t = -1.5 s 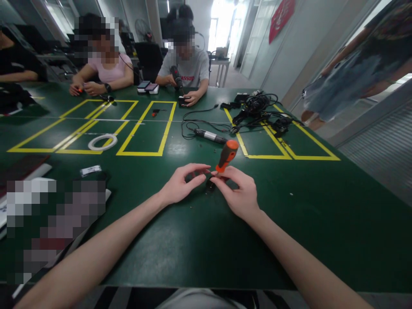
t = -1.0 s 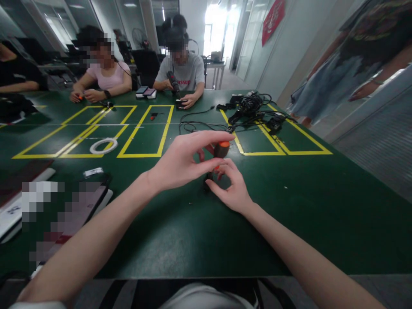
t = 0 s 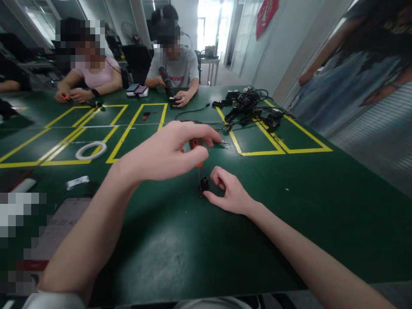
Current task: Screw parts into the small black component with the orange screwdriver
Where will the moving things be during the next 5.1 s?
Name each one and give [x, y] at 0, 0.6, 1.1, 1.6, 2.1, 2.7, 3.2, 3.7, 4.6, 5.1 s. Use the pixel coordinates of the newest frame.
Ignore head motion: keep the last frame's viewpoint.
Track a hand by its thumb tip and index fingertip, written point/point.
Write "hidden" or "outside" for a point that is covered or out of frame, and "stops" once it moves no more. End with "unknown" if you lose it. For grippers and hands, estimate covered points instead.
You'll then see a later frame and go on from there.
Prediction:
orange and black screwdriver: [198, 160] [198, 154] [198, 151] [200, 155] [201, 156] [200, 157] [200, 158] [200, 162] [201, 161] [204, 166]
left hand: [179, 152]/[194, 150] [178, 155]/[197, 154] [182, 153]/[197, 149] [181, 156]/[199, 149] [181, 157]/[204, 147] [180, 158]/[205, 142] [182, 157]/[202, 144] [179, 160]/[205, 147] [181, 159]/[200, 149] [182, 163]/[208, 150]
right hand: [178, 195]/[190, 191] [165, 223]/[166, 225] [183, 198]/[181, 203] [177, 196]/[175, 187] stops

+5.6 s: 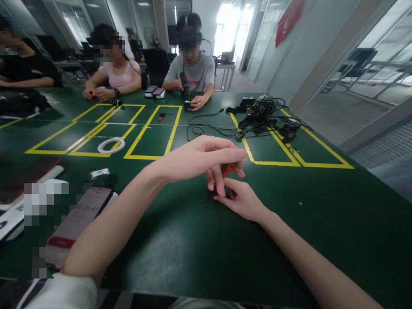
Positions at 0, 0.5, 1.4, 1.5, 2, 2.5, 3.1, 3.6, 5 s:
orange and black screwdriver: [226, 171] [219, 164] [223, 165] [221, 169] [222, 164] [219, 165] [215, 166] [215, 165] [220, 269]
left hand: [230, 162]/[217, 177] [215, 153]/[213, 158] [210, 152]/[209, 158] [208, 159]/[207, 160] [210, 149]/[210, 153] [208, 151]/[211, 151] [205, 150]/[207, 151] [201, 147]/[202, 143] [197, 163]/[200, 159]
right hand: [189, 199]/[190, 195] [187, 199]/[187, 190] [188, 200]/[186, 191] [187, 200]/[185, 191] [188, 199]/[186, 191] [187, 199]/[185, 190] [186, 199]/[184, 189] [184, 197]/[183, 186] [195, 235]/[185, 234]

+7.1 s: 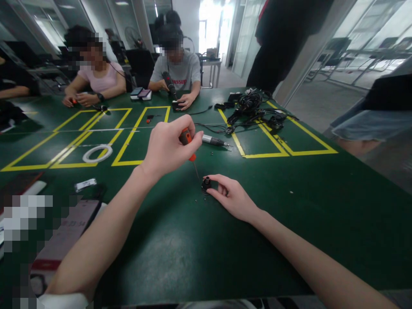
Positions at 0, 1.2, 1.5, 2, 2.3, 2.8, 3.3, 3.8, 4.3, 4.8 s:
orange and black screwdriver: [191, 154] [196, 151] [196, 155] [197, 152] [209, 157] [205, 152] [200, 156] [200, 150] [205, 159] [212, 159]
left hand: [174, 137]/[164, 144] [184, 144]/[171, 151] [182, 142]/[170, 151] [187, 147]/[173, 155] [198, 153]/[187, 157] [205, 151]/[195, 166] [193, 139]/[180, 154] [191, 125]/[193, 138] [196, 141]/[185, 150] [198, 137]/[198, 153]

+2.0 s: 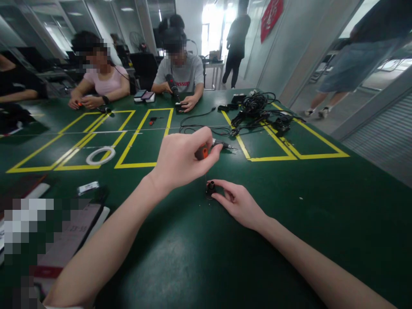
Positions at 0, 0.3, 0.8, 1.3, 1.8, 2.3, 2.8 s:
orange and black screwdriver: [204, 156] [217, 162] [213, 156] [207, 160] [206, 154] [213, 164] [221, 164]
left hand: [192, 150]/[178, 159] [204, 157]/[193, 161] [213, 155]/[201, 171] [199, 143]/[185, 158] [197, 127]/[199, 141] [204, 145]/[191, 154] [206, 141]/[205, 158]

